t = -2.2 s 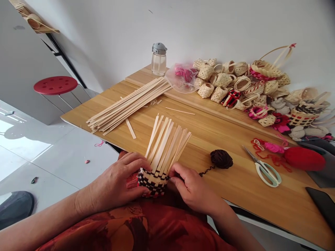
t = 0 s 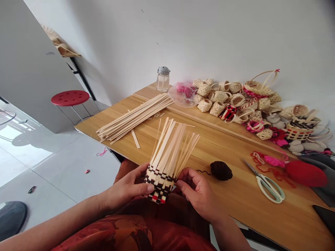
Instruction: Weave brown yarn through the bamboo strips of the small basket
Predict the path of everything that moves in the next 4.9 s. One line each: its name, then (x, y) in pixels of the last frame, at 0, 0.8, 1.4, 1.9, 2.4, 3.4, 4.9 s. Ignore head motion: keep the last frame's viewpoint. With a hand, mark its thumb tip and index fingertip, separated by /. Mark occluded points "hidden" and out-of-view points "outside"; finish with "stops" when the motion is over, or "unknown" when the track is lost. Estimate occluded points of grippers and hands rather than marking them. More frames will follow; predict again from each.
small woven bamboo basket with upright strips: (164, 172) (166, 180) (165, 181) (161, 179) stops
brown yarn strand: (199, 172) (199, 172) (199, 172) (174, 185) (212, 181) stops
left hand: (155, 186)/(161, 165) (157, 174)/(155, 162) (164, 173)/(161, 158) (165, 184)/(163, 173) (167, 183)/(163, 180) (166, 185)/(162, 181) (164, 181)/(160, 178)
right hand: (177, 179)/(179, 181) (177, 186)/(182, 186) (176, 186)/(181, 185) (179, 188)/(170, 181) (165, 188)/(168, 195) (161, 187)/(166, 190) (173, 185)/(167, 178)

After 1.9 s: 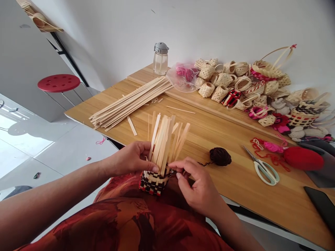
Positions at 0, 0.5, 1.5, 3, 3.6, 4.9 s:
small woven bamboo basket with upright strips: (158, 166) (159, 167) (159, 165) (158, 165) (164, 168) (171, 171)
brown yarn strand: (172, 172) (212, 167) stops
left hand: (162, 171)/(161, 160) (165, 170)/(160, 167) (164, 171)/(159, 168) (162, 168)/(158, 165) (164, 163)/(166, 151) (155, 152)/(157, 138)
right hand: (178, 174)/(168, 167) (163, 174)/(166, 181) (158, 174)/(164, 176) (171, 172)/(165, 165) (179, 168)/(178, 154) (177, 168)/(181, 169)

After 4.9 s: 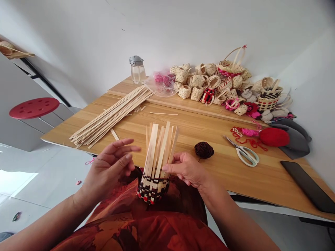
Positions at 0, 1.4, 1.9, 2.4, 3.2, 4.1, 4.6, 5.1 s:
brown yarn strand: (199, 160) (164, 174) (171, 171) (178, 167) (168, 136) (183, 184) (181, 196) (193, 154)
left hand: (136, 157)/(138, 144) (161, 174)/(157, 172) (163, 171)/(165, 170) (164, 175)/(164, 173) (167, 175)/(169, 173) (165, 166)/(163, 173) (164, 164)/(158, 172) (162, 172)/(156, 169)
right hand: (161, 168)/(166, 169) (160, 172)/(167, 177) (175, 162)/(174, 149) (202, 162)/(196, 165) (175, 111)/(173, 113) (203, 184)/(192, 192) (202, 201)/(194, 211) (167, 169)/(164, 165)

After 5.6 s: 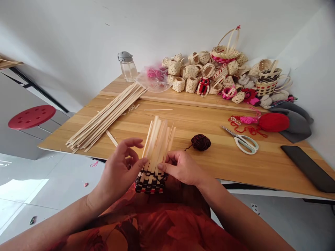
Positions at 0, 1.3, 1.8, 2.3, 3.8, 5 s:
brown yarn strand: (187, 149) (173, 173) (164, 149) (175, 159) (189, 157) (189, 157)
left hand: (146, 158)/(144, 146) (159, 165)/(156, 167) (159, 165)/(161, 169) (155, 170)/(156, 168) (145, 157)/(144, 140) (147, 172)/(141, 175)
right hand: (154, 169)/(163, 170) (181, 176)/(180, 174) (169, 125)/(170, 129) (189, 153)/(189, 157) (157, 173)/(163, 177) (149, 176)/(156, 178)

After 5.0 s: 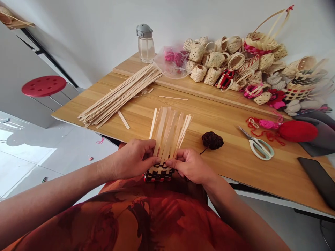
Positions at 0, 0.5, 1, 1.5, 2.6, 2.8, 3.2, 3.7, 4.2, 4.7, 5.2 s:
small woven bamboo basket with upright strips: (163, 155) (162, 156) (161, 157) (162, 157) (161, 154) (162, 156) (162, 154) (166, 154) (171, 158) stops
brown yarn strand: (202, 152) (202, 152) (202, 152) (202, 152) (185, 164) (204, 148) stops
left hand: (159, 159)/(153, 161) (159, 160)/(151, 162) (162, 163)/(152, 164) (163, 160)/(158, 159) (149, 159)/(151, 156) (151, 160)/(154, 160) (152, 155)/(155, 138) (153, 153)/(160, 143) (161, 154)/(163, 145) (162, 145)/(165, 141) (175, 159)/(172, 146)
right hand: (162, 163)/(166, 166) (160, 165)/(165, 166) (159, 162)/(163, 165) (162, 161)/(165, 163) (191, 163)/(184, 159) (177, 162)/(172, 149) (176, 160)/(175, 148) (174, 162)/(172, 149) (175, 172)/(173, 167) (174, 170)/(174, 168) (172, 169)/(175, 169)

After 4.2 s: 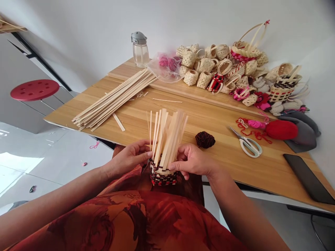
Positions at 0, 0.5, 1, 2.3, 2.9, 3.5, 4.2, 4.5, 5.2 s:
left hand: (156, 153)/(158, 146) (156, 145)/(159, 141) (169, 158)/(165, 146) (167, 163)/(164, 159) (166, 161)/(164, 155) (167, 158)/(165, 161) (165, 143)/(164, 131) (161, 142)/(169, 125) (170, 134)/(168, 136)
right hand: (169, 170)/(167, 166) (168, 168)/(168, 168) (166, 167)/(169, 168) (167, 170)/(170, 172) stops

